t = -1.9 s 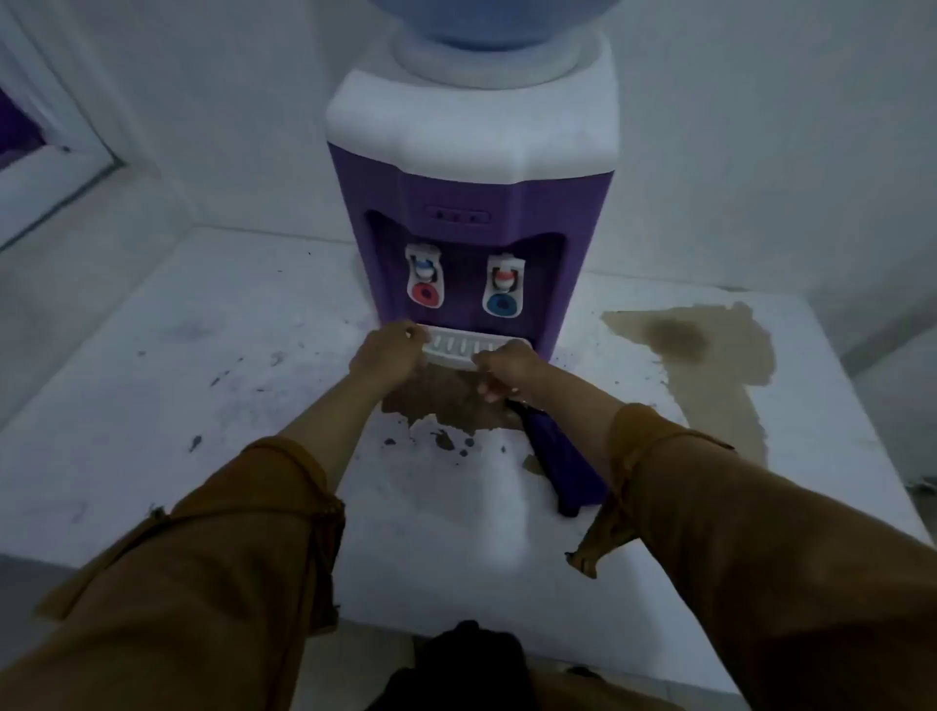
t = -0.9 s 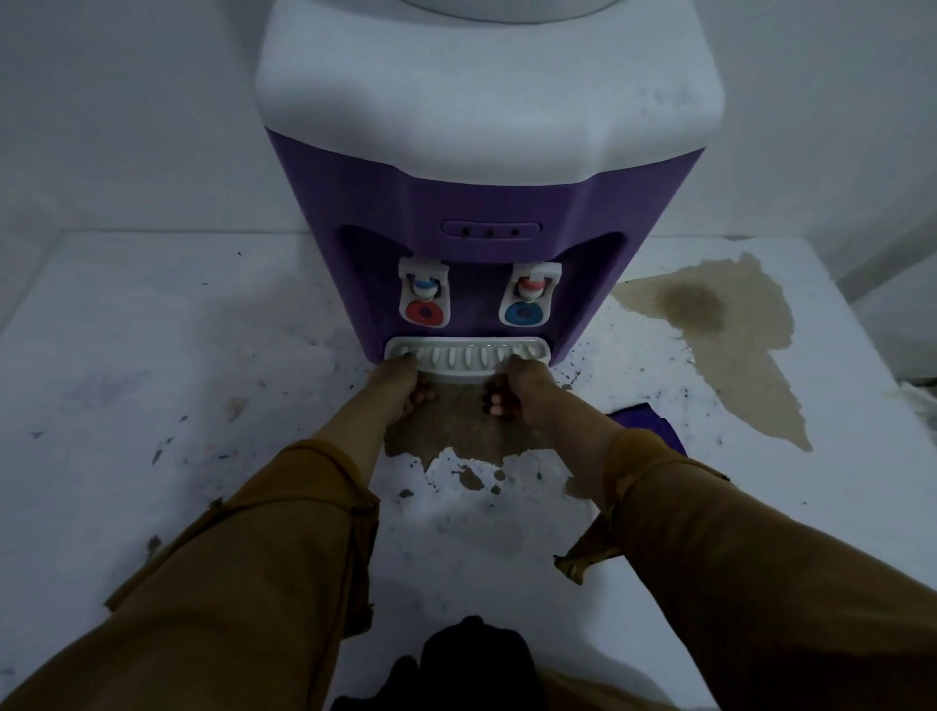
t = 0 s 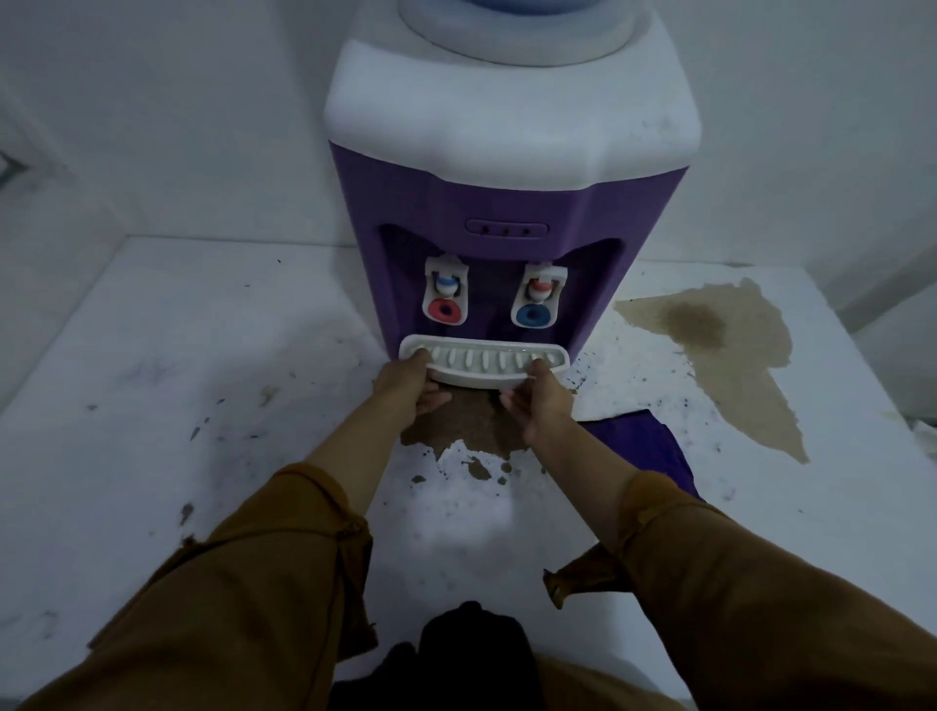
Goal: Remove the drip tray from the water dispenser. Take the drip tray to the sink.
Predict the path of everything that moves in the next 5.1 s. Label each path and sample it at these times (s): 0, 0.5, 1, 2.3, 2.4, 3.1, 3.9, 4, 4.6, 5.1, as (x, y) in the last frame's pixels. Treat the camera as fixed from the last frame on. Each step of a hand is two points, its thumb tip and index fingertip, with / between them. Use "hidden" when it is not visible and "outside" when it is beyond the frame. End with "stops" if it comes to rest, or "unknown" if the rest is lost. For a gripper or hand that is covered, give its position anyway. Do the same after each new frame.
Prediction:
white slotted drip tray: (483, 361) (485, 381) (514, 461) hidden hidden hidden hidden hidden hidden hidden
left hand: (426, 354)/(436, 374) (419, 391)/(433, 400) (434, 500)/(462, 510) unknown
right hand: (524, 364)/(518, 374) (531, 378)/(527, 377) (564, 442)/(552, 438) unknown

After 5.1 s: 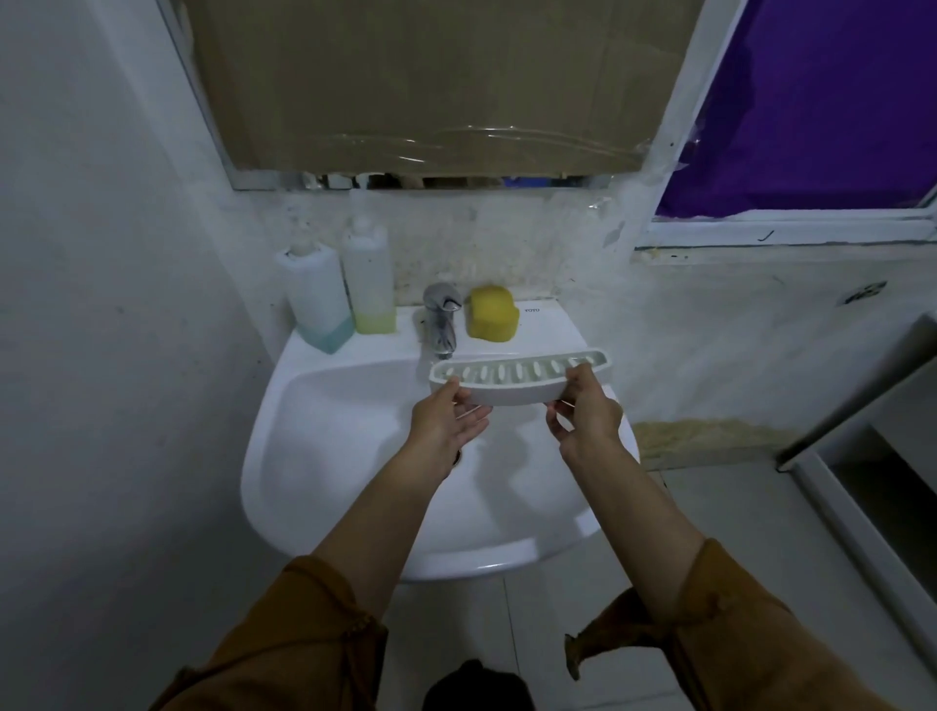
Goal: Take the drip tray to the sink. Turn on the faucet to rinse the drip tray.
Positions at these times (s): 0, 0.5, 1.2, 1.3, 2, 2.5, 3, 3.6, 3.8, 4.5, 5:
white slotted drip tray: (520, 375) (504, 370) (459, 376) (452, 380) (412, 386) (446, 377) (466, 383) (451, 380) (421, 381) (408, 391) (425, 393)
left hand: (458, 380)/(467, 398) (449, 408)/(461, 422) (433, 417)/(436, 422) (413, 406)/(414, 418) (367, 383)/(334, 394) (407, 371)/(376, 382) (429, 379)/(401, 390) (417, 381)/(390, 388) (376, 382)/(353, 392) (374, 375)/(343, 374) (390, 393)/(366, 393)
right hand: (563, 371)/(558, 379) (536, 359)/(537, 381) (469, 369)/(493, 405) (478, 371)/(486, 405) (457, 293)/(446, 328) (451, 300)/(451, 301) (445, 292)/(449, 301) (444, 295)/(444, 304) (444, 296)/(443, 302) (449, 302)/(445, 321) (417, 407)/(430, 399)

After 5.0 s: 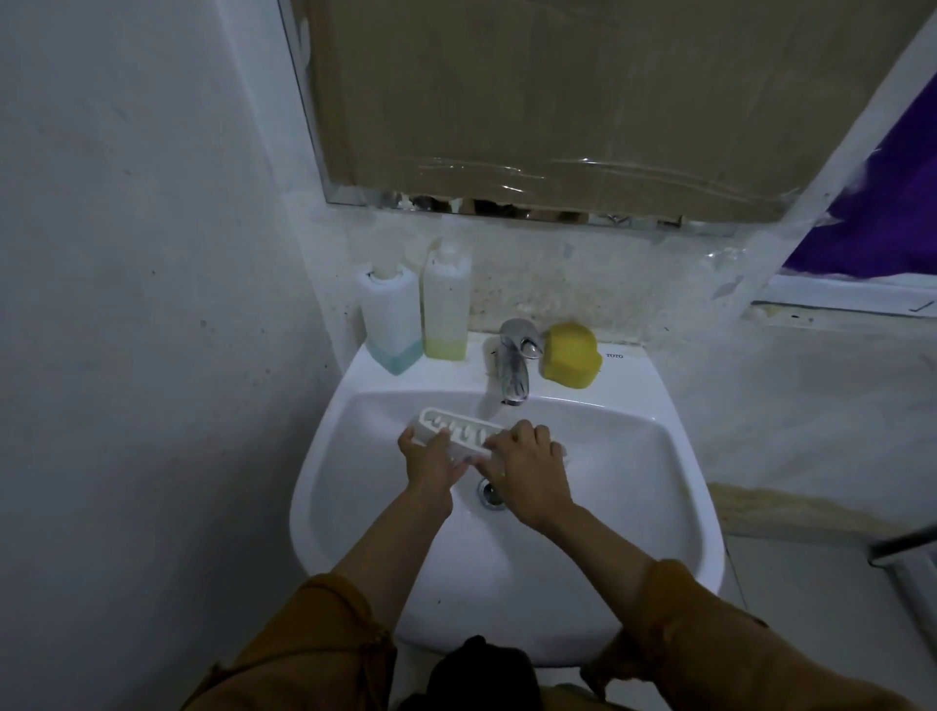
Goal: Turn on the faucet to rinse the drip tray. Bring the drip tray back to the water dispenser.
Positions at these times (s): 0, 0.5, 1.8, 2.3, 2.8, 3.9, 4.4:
white slotted drip tray: (486, 437) (499, 439) (525, 441) (488, 431) (489, 439) (586, 497) outside
left hand: (450, 431)/(425, 424) (457, 448)/(453, 441) (471, 471)/(477, 463) (443, 412)/(439, 377) (429, 415)/(428, 391) (509, 477)/(499, 469) outside
right hand: (477, 453)/(490, 444) (496, 460)/(502, 449) (572, 414)/(586, 404) (533, 490)/(547, 470) (543, 488)/(555, 466) (668, 526)/(675, 516) outside

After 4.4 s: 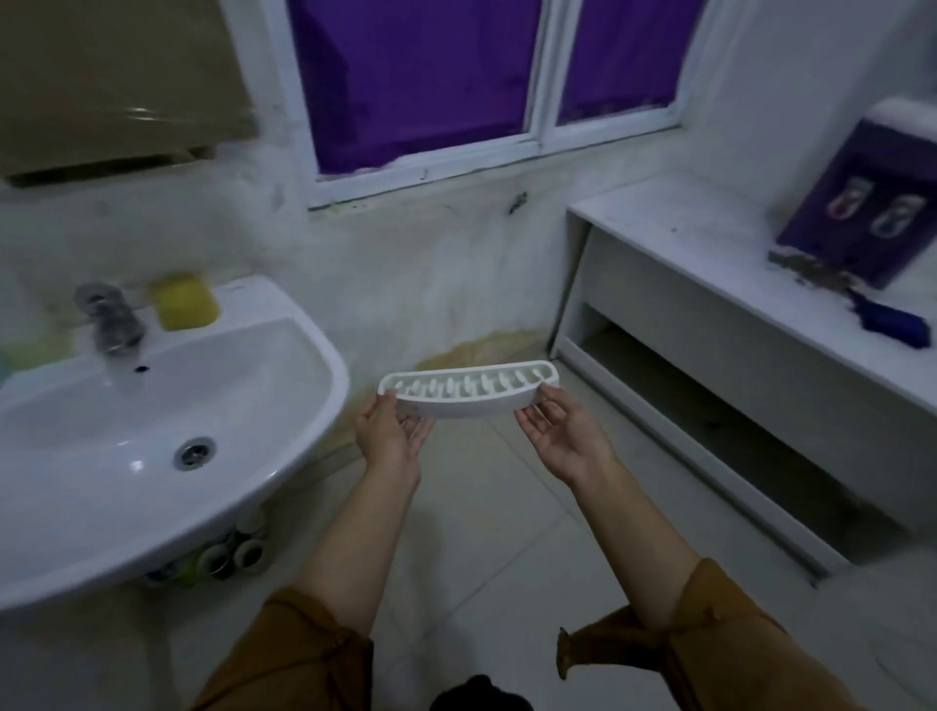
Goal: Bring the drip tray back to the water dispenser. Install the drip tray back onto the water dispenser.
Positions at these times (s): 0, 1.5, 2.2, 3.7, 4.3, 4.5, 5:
white slotted drip tray: (468, 388) (788, 264) (824, 219) (838, 244) (827, 258) stops
left hand: (400, 392)/(394, 389) (733, 257)/(725, 256) (771, 210)/(772, 217) (813, 230)/(803, 241) (802, 248)/(800, 254) (804, 244)/(798, 252) (799, 248)/(789, 254)
right hand: (533, 386)/(530, 378) (827, 270)/(835, 266) (854, 232)/(862, 216) (865, 246)/(861, 248) (854, 260)/(848, 265) stops

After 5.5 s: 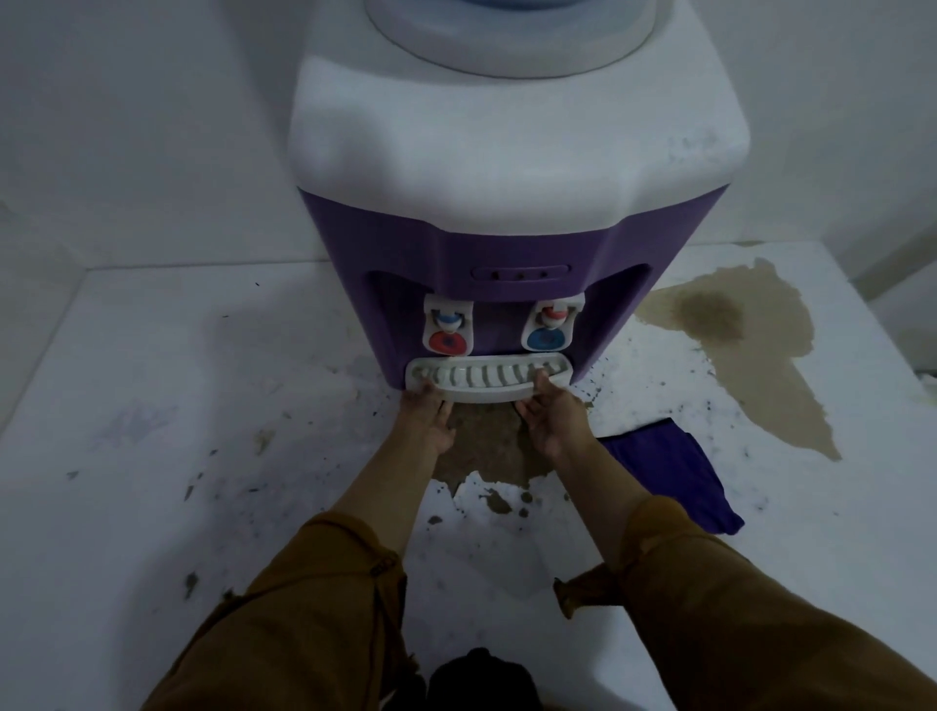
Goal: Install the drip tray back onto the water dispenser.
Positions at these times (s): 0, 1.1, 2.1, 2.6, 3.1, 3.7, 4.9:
right hand: (530, 371)/(525, 368) (531, 377)/(530, 373) (524, 376)/(535, 380) (529, 385)/(531, 374) (530, 380)/(545, 382) (520, 378)/(541, 382) (533, 419)/(519, 411)

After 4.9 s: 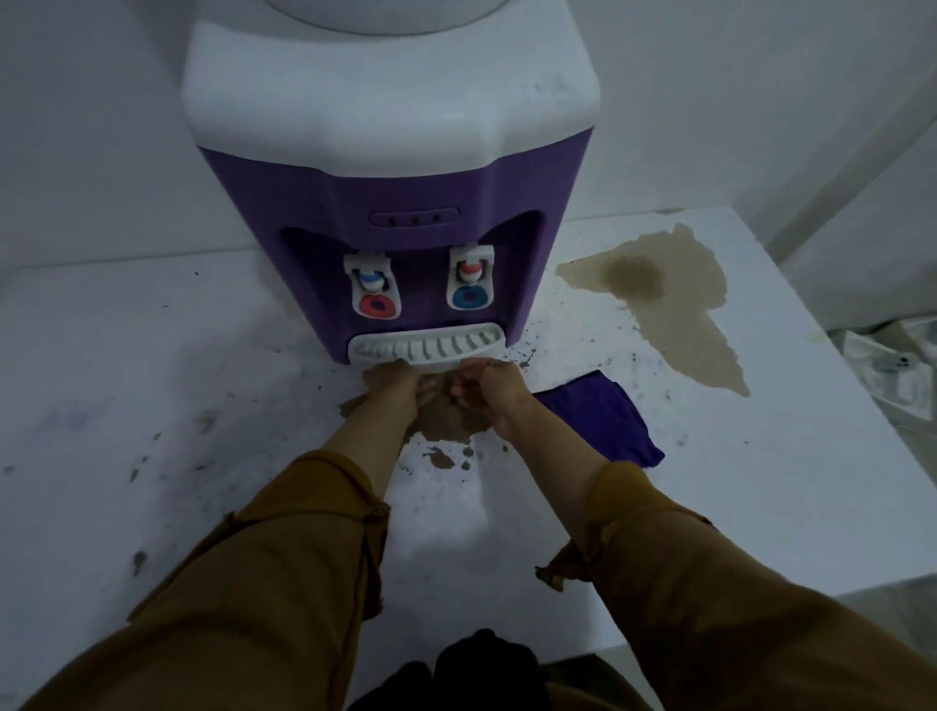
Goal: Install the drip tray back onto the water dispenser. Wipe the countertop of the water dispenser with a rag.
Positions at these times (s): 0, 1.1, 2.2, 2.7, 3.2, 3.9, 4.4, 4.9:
purple rag: (599, 421) (599, 421) (599, 421) (599, 421) (599, 421) (597, 429) (585, 416) (585, 360)
left hand: (405, 361)/(407, 362) (396, 350)/(397, 352) (390, 345)/(370, 356) (388, 343)/(376, 352) (380, 352)/(358, 364) (532, 383)/(516, 359) (567, 403)/(551, 367) (572, 343)/(561, 310)
right hand: (469, 377)/(455, 370) (460, 349)/(457, 346) (459, 333)/(459, 342) (456, 336)/(458, 343) (459, 340)/(467, 353) (554, 377)/(546, 367) (580, 407)/(573, 374) (587, 344)/(583, 314)

